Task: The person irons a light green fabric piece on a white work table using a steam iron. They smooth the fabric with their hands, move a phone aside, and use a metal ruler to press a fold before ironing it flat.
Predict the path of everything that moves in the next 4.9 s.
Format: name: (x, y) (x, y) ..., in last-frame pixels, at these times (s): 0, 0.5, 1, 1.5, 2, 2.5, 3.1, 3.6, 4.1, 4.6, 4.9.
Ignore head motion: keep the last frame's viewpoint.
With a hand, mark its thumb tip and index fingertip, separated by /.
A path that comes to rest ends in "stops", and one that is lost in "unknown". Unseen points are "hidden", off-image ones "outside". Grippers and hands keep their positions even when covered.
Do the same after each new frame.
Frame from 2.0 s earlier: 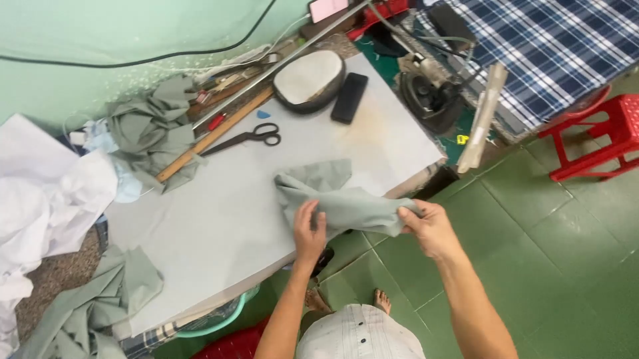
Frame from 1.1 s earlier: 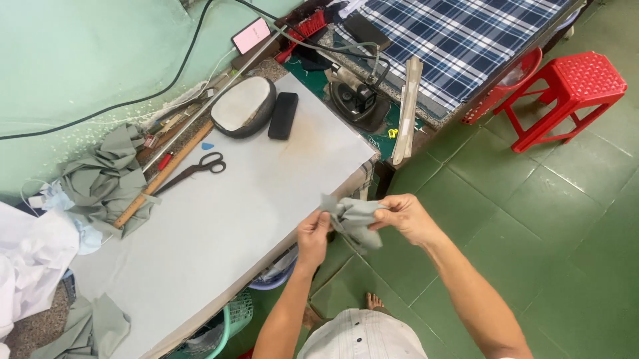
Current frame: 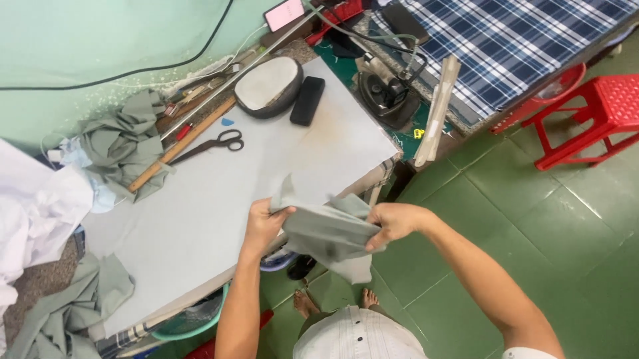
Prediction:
light green fabric piece: (329, 234) (278, 290) (248, 208) (241, 208) (245, 210) (252, 213) (251, 227) (247, 220) stops
left hand: (295, 209)/(291, 214) (205, 305)/(209, 313) (132, 199)/(114, 192) (212, 243)/(191, 237) (187, 248)/(170, 247) (169, 270)/(172, 285) (168, 290)/(158, 288) (211, 238)/(199, 234) (210, 271)/(194, 259) (222, 241)/(200, 235) (344, 162)/(323, 152)
right hand: (368, 252)/(381, 241) (346, 293)/(349, 283) (283, 113)/(281, 104) (290, 209)/(289, 189) (287, 208)/(285, 190) (327, 180)/(334, 183) (330, 199)/(339, 199) (282, 153)/(285, 137) (294, 227)/(291, 205) (357, 113)/(363, 97) (380, 85)/(384, 72)

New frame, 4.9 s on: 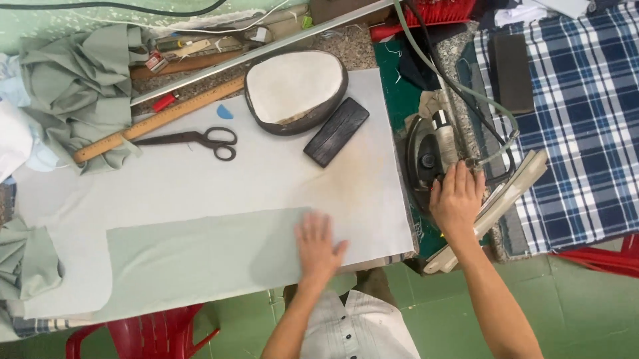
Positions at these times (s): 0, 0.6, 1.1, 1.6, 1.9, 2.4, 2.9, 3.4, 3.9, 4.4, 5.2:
steam iron: (435, 158) (428, 174) (253, 266) (128, 271) (98, 267) (164, 259) (230, 238) (278, 219) (229, 231) (169, 236) (152, 230)
left hand: (347, 243)/(328, 218) (292, 246)/(273, 224) (110, 272)/(95, 260) (66, 308)/(48, 298) (59, 316)/(41, 305) (119, 258)/(98, 240) (146, 244)/(129, 226) (184, 246)/(165, 225) (83, 236)/(66, 225) (110, 249)/(102, 233) (96, 249)/(99, 234)
right hand: (436, 180)/(450, 166) (417, 161)/(427, 163) (213, 287)/(224, 262) (85, 298)/(92, 275) (53, 293)/(60, 273) (110, 271)/(135, 260) (186, 247)/(211, 240) (241, 233)/(260, 214) (191, 249)/(203, 230) (122, 256)/(132, 232) (108, 248)/(123, 232)

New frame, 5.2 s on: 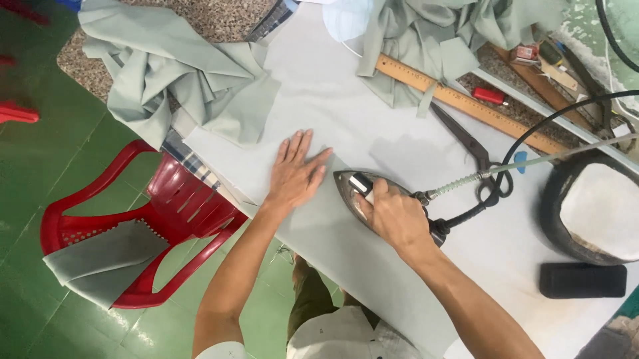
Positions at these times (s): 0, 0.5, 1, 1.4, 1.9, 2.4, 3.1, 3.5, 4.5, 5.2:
steam iron: (381, 203) (339, 163) (418, 274) (486, 334) (524, 348) (507, 331) (435, 311) (293, 224) (283, 176) (424, 270)
black phone-like block: (582, 280) (582, 280) (582, 280) (582, 280) (582, 280) (589, 276) (403, 175) (184, 187) (269, 261) (337, 184)
left hand: (324, 169)/(330, 152) (268, 193)/(261, 160) (368, 230)/(365, 193) (368, 232)/(368, 197) (544, 268)/(545, 255) (565, 310)/(580, 296) (391, 209)/(410, 179) (170, 182)/(186, 175) (268, 284)/(262, 259) (336, 207)/(363, 196)
right hand: (361, 199)/(383, 197) (316, 156)/(339, 151) (407, 251)/(421, 264) (481, 311)/(488, 322) (504, 319)/(518, 327) (487, 310)/(503, 313) (399, 311)/(420, 304) (256, 235)/(278, 224) (248, 191)/(270, 176) (417, 248)/(430, 261)

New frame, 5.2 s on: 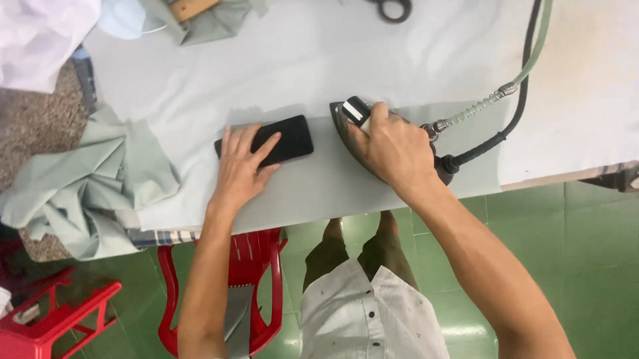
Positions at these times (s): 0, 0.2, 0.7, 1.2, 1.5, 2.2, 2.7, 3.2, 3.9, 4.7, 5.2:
light green fabric piece: (339, 177) (339, 177) (339, 177) (339, 177) (339, 177) (339, 177) (339, 177) (339, 177) (357, 183) (351, 85) (357, 96)
steam iron: (379, 142) (426, 136) (494, 130) (450, 170) (358, 199) (529, 126) (593, 54) (596, 59) stops
black phone-like block: (267, 143) (266, 141) (254, 123) (139, 59) stops
left hand: (277, 163)/(281, 133) (284, 158)/(283, 125) (279, 140)/(274, 105) (286, 181)/(263, 159) (271, 185)/(259, 162) (283, 181)/(265, 159) (276, 176)/(253, 154) (208, 93)/(181, 71) (216, 187)/(217, 180) (309, 193)/(285, 166) (304, 224)/(285, 198)
right hand: (354, 130)/(380, 128) (411, 119)/(436, 120) (490, 109)/(515, 114) (428, 201)/(435, 177) (330, 236)/(342, 211) (533, 100)/(564, 98) (614, 67)/outside (463, 125)/(465, 102) (514, 163)/(494, 155) (437, 162)/(451, 124) (444, 216)/(459, 185)

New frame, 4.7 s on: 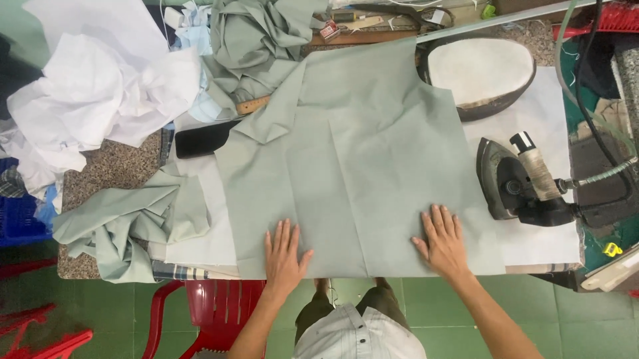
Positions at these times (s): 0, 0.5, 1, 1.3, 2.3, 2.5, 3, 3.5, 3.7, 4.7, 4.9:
steam iron: (519, 182) (519, 182) (519, 182) (522, 177) (239, 215) (224, 179) (236, 185) (329, 241) (365, 222) (285, 212) (254, 218)
left hand: (312, 250)/(296, 225) (303, 276)/(292, 250) (424, 227)/(408, 197) (501, 289)/(506, 264) (228, 248)/(204, 236) (227, 247)/(200, 236) (227, 247)/(200, 236) (286, 233)/(261, 212) (311, 230)/(292, 207) (211, 157)/(205, 129) (207, 153)/(193, 128)
right hand: (413, 240)/(423, 212) (419, 286)/(431, 260) (534, 208)/(549, 184) (517, 163)/(533, 153) (209, 221)/(231, 207) (198, 181)/(218, 168) (209, 175)/(230, 167) (305, 235)/(329, 233) (344, 212)/(365, 211) (258, 232)/(263, 214) (227, 240)/(231, 220)

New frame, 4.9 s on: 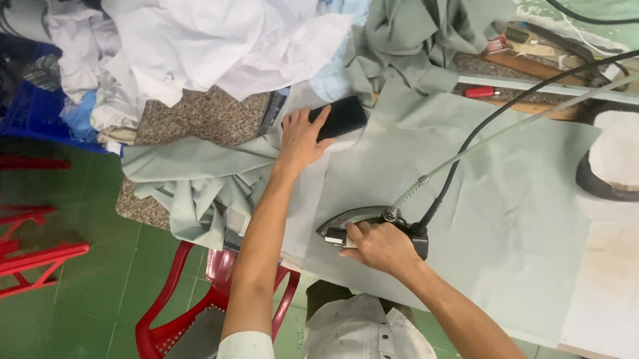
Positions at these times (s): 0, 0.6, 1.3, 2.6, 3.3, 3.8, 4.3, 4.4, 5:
steam iron: (371, 231) (350, 161) (475, 205) (385, 192) (607, 267) (591, 281) (479, 315) (498, 323) outside
black phone-like block: (329, 121) (333, 244) (396, 180) (328, 232) (442, 225) (407, 235) (366, 228) (367, 228) (481, 274)
left hand: (331, 140)/(327, 108) (336, 261)/(336, 239) (400, 198)/(400, 173) (341, 244)/(330, 228) (447, 243)/(451, 219) (413, 249)/(413, 231) (376, 240)/(371, 223) (377, 241)/(371, 223) (480, 294)/(497, 277)
right hand: (346, 251)/(353, 228) (326, 158)/(335, 140) (461, 185)/(476, 195) (356, 186)/(371, 184) (605, 241)/(614, 254) (578, 260)/(585, 267) (443, 312)/(460, 309) (465, 316)/(477, 317) outside

